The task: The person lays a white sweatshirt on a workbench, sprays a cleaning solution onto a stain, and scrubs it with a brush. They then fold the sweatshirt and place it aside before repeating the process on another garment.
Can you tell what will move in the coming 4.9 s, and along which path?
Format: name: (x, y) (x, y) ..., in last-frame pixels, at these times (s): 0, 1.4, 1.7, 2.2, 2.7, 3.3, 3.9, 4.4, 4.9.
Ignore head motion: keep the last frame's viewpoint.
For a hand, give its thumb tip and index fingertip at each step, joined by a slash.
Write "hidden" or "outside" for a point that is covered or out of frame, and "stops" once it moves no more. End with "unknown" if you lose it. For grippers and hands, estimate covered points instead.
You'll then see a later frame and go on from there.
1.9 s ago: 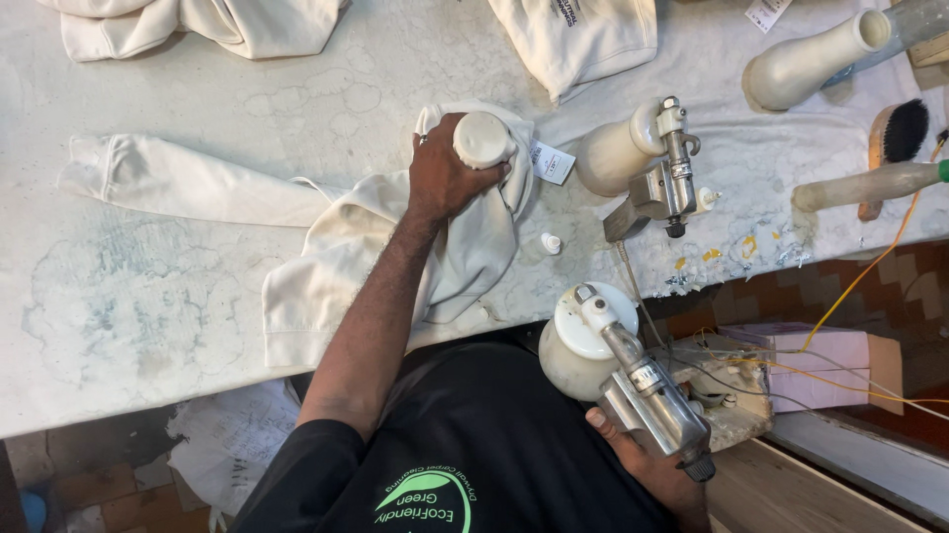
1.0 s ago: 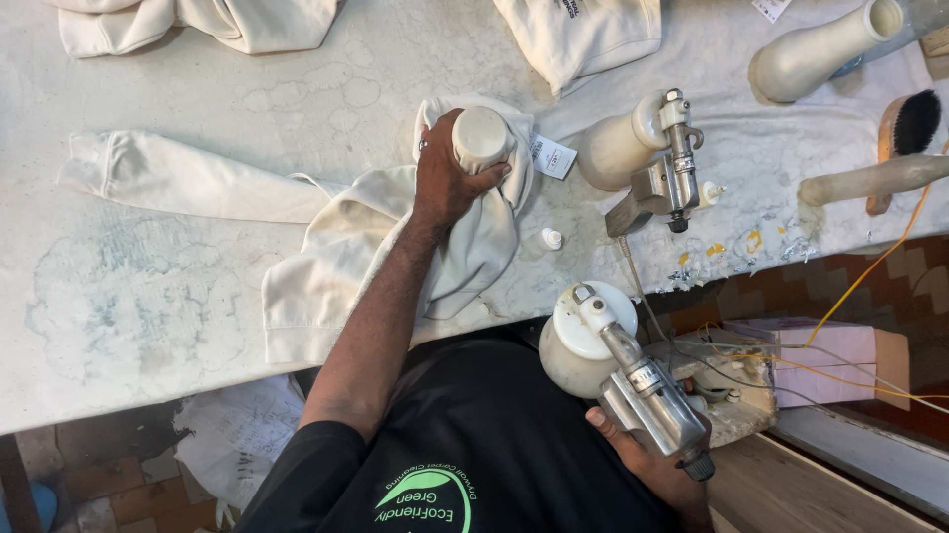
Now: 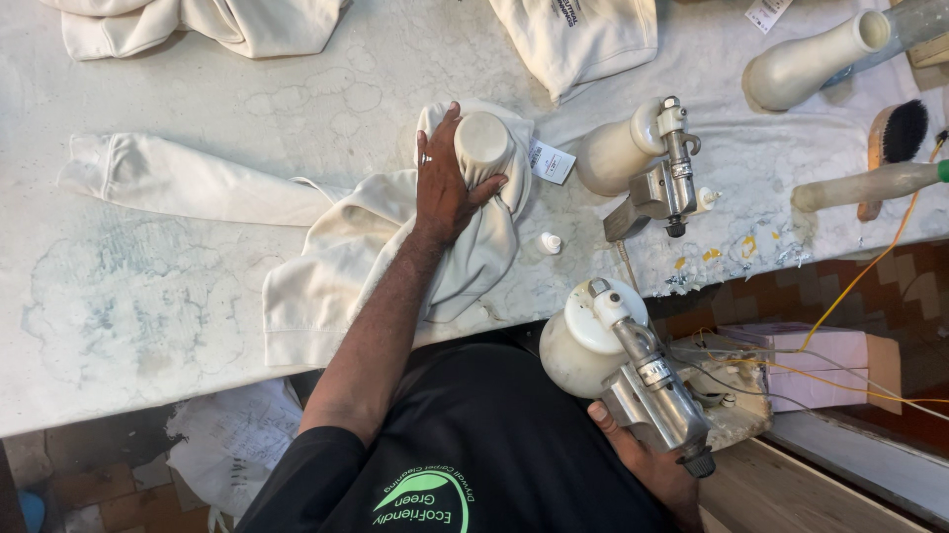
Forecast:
white sweatshirt: (389, 243) (388, 242) (389, 242) (393, 242) (394, 242) (451, 220) (457, 211) (425, 240) (391, 228)
metal spray gun with white tank: (617, 363) (616, 365) (614, 364) (621, 359) (668, 361) (796, 201) (797, 157) stops
metal spray gun with white tank: (645, 164) (645, 164) (645, 164) (645, 164) (645, 164) (645, 164) (645, 164) (647, 168) (641, 282)
left hand: (507, 181)/(460, 116) (507, 174)/(468, 116) (508, 182)/(458, 110) (484, 205)/(485, 192) (477, 215)/(454, 189) (469, 169)/(440, 107) (457, 191)/(421, 127) (478, 192)/(449, 114) (507, 173)/(453, 103)
right hand: (592, 415)/(617, 402) (601, 425)/(594, 406) (589, 413)/(617, 412) (594, 410)/(616, 398) (632, 399)/(642, 391) (731, 222)/(739, 229) (708, 262)/(729, 261) (609, 229)/(634, 218) (613, 328)/(611, 308)

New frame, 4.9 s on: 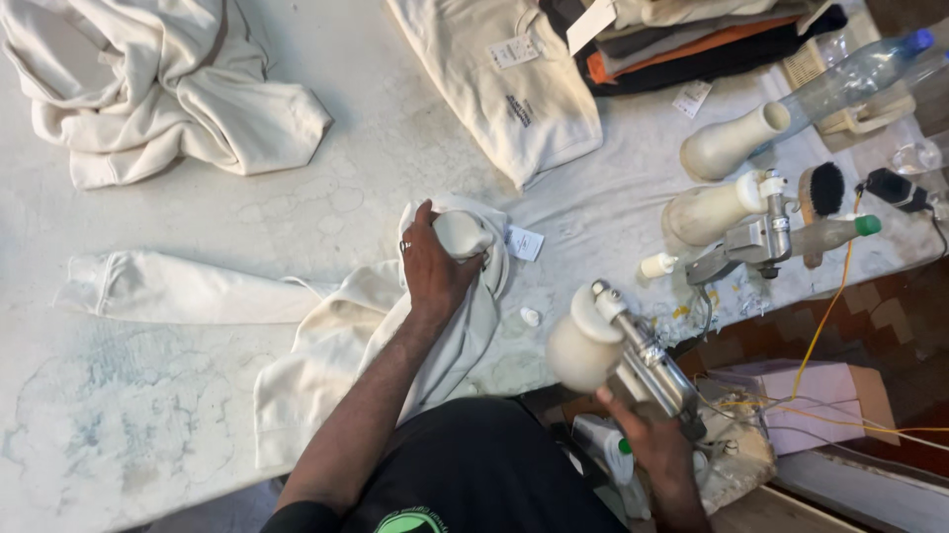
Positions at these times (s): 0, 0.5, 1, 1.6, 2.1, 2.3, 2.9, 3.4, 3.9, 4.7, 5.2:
metal spray gun with white tank: (615, 352) (567, 406) (566, 403) (563, 398) (566, 392) (565, 391) (565, 386) (549, 377) (557, 375) (547, 375) (556, 374)
left hand: (483, 257)/(428, 202) (485, 261)/(451, 219) (484, 260)/(449, 215) (484, 262)/(446, 215) (478, 270)/(443, 212) (467, 271)/(433, 213) (483, 284)/(410, 217) (483, 271)/(454, 211) (482, 271)/(456, 218) (492, 269)/(407, 224) (482, 267)/(436, 214)
right hand: (599, 394)/(594, 375) (549, 449)/(572, 429) (548, 445)/(569, 429) (546, 444)/(571, 426) (555, 454)/(556, 427) (552, 449)/(567, 427) (549, 435)/(568, 425) (539, 430)/(558, 411) (543, 435)/(561, 414) (536, 425)/(561, 405) (544, 432)/(555, 408)

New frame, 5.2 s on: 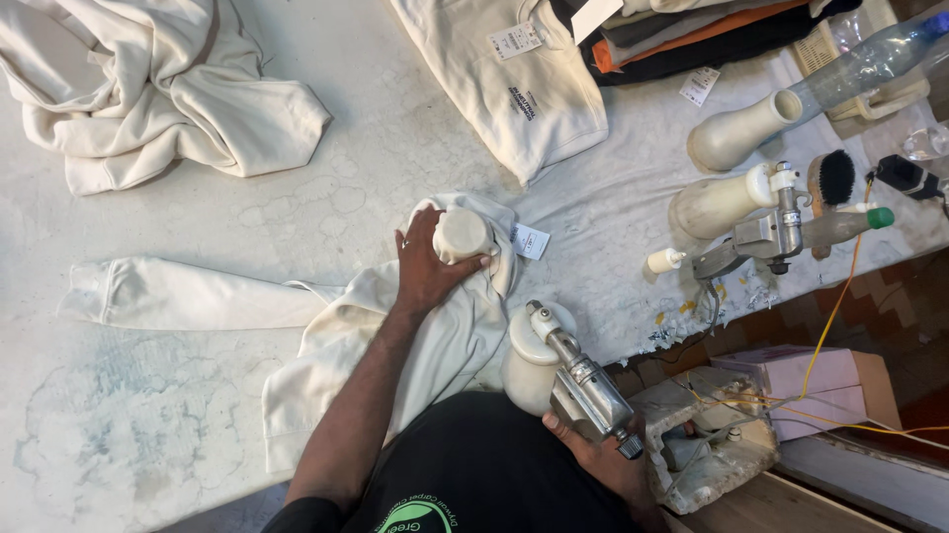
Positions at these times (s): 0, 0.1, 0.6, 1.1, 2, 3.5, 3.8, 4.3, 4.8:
white sweatshirt: (377, 317) (378, 316) (381, 317) (379, 317) (400, 330) (402, 333) (403, 340) (431, 281) (431, 272)
metal spray gun with white tank: (564, 376) (560, 375) (558, 374) (561, 365) (545, 371) (551, 382) (560, 384) (626, 274) (614, 226)
left hand: (485, 265)/(437, 212) (486, 260)/(444, 209) (484, 263)/(445, 215) (478, 268)/(432, 220) (458, 277)/(419, 218) (441, 278)/(427, 277) (438, 280)/(422, 281) (377, 200)/(384, 186) (392, 225)/(398, 206)
right hand: (550, 431)/(561, 406) (548, 430)/(559, 403) (547, 421)/(571, 399) (544, 414)/(566, 399) (530, 419)/(551, 394) (533, 427)/(557, 399) (532, 427)/(555, 391) (582, 302)/(608, 278) (581, 268)/(601, 255)

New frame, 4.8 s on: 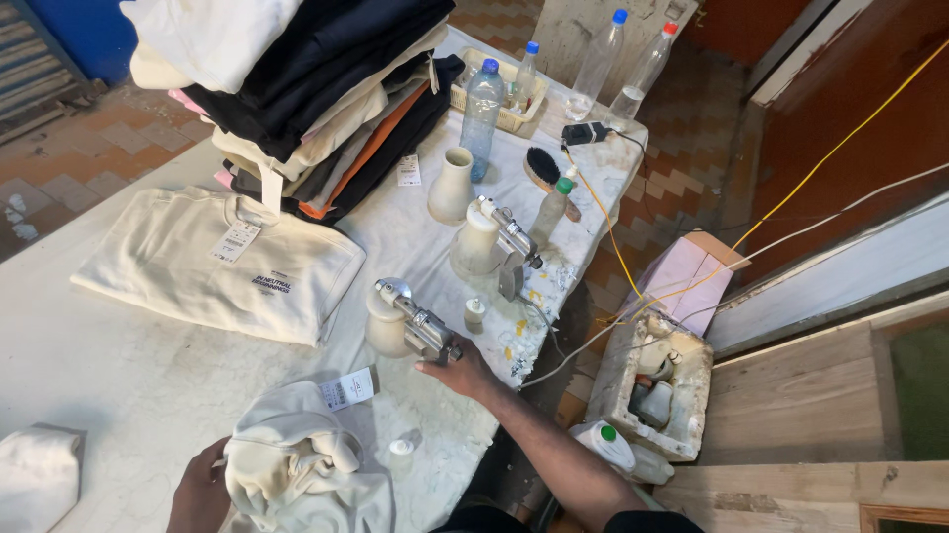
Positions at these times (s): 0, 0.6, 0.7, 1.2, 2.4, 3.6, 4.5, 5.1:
white sweatshirt: (304, 474) (303, 511) (291, 517) outside outside outside outside outside
left hand: (237, 462)/(233, 438) (208, 421)/(215, 411) (201, 414)/(212, 404) outside unknown
right hand: (420, 366)/(429, 342) (355, 424)/(341, 378) (352, 416)/(351, 388) outside (419, 516)/(404, 511) outside outside outside

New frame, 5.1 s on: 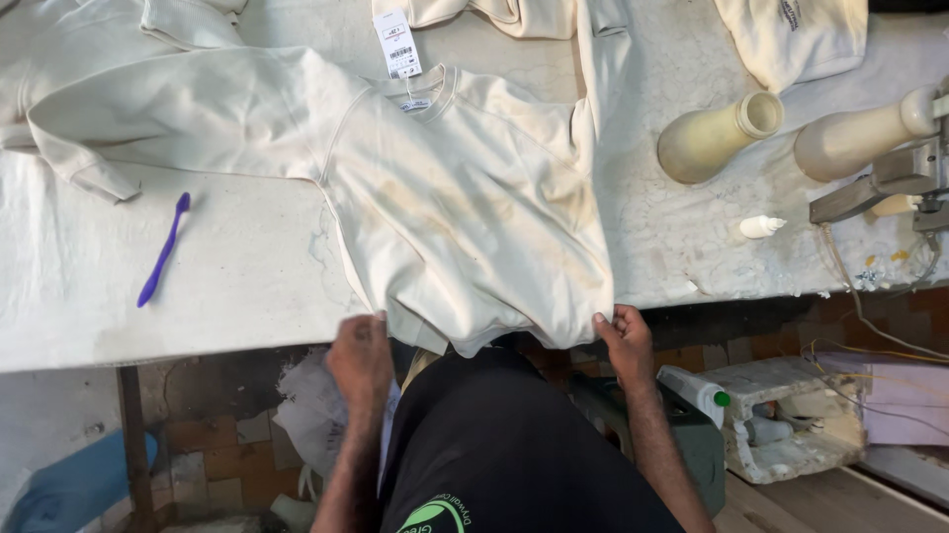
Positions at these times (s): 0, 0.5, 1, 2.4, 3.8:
white sweatshirt: (460, 207) (453, 241) (442, 212) (462, 221) (453, 270)
left hand: (379, 314)/(372, 322) (308, 376)/(317, 374) (264, 323)/(257, 323) (239, 183)/(136, 92) (361, 399)/(368, 388)
right hand: (599, 315)/(604, 309) (633, 327)/(629, 328) (602, 312)/(608, 315) outside (586, 325)/(569, 306)

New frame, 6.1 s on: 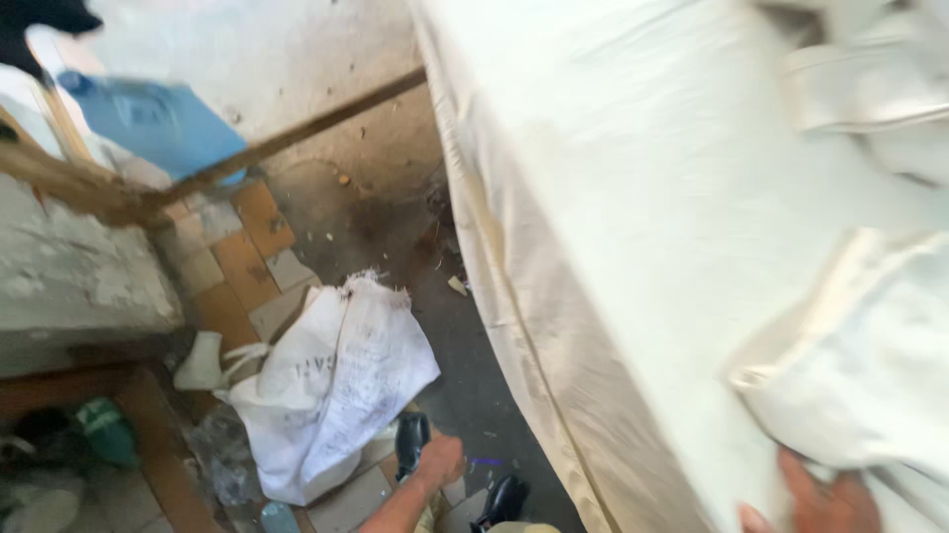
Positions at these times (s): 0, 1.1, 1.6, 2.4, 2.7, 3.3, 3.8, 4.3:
white sweatshirt: (860, 363) (870, 457) (831, 465) (930, 516) outside (871, 506) (858, 501) outside
purple toothbrush: (483, 462) (842, 190) stops
left hand: (465, 465)/(458, 461) (683, 336)/(661, 309) (630, 328)/(606, 293) (777, 323)/(751, 285) (942, 283)/(886, 264) (730, 362)/(705, 316) (715, 347)/(690, 334) outside/(927, 302)
right hand: (731, 488)/(787, 436) outside outside outside outside outside outside outside

